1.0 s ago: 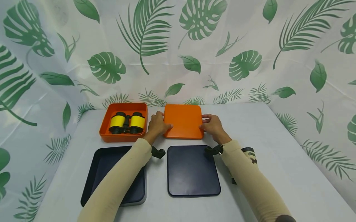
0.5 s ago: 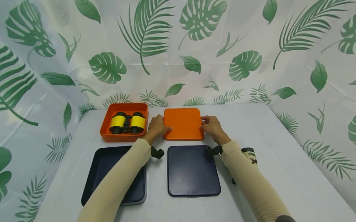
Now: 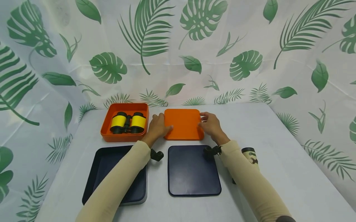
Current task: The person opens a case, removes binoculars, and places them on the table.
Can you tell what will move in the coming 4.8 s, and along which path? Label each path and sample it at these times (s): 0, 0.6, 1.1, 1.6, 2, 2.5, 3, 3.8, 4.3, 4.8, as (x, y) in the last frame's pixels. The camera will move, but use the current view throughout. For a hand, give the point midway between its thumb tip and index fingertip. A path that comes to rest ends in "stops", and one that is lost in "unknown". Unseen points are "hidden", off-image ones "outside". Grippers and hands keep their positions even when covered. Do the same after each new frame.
yellow and black binoculars: (128, 123) (128, 123) (128, 123) (128, 123) (128, 123) (128, 123) (127, 123) (126, 121) (124, 118) (127, 112)
left hand: (174, 122) (170, 115) (155, 113) (136, 114) (128, 118) (126, 120) (126, 119) (125, 116) (122, 112) (124, 108)
right hand: (205, 119) (185, 116) (168, 118) (156, 119) (146, 120) (141, 120) (140, 118) (141, 117) (139, 114) (143, 108)

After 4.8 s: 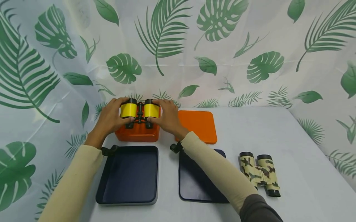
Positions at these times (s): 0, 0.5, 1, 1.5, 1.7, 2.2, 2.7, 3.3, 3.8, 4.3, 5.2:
yellow and black binoculars: (140, 113) (153, 113) (166, 115) (181, 117) (188, 118) (202, 121) (215, 124) (228, 126) (237, 128) (244, 131) (246, 131)
left hand: (137, 108) (150, 110) (164, 111) (180, 113) (186, 114) (201, 117) (214, 119) (227, 122) (236, 123) (244, 126) (243, 122)
right hand: (156, 109) (168, 110) (183, 112) (198, 115) (204, 116) (218, 119) (232, 121) (244, 124) (253, 125) (260, 129) (262, 125)

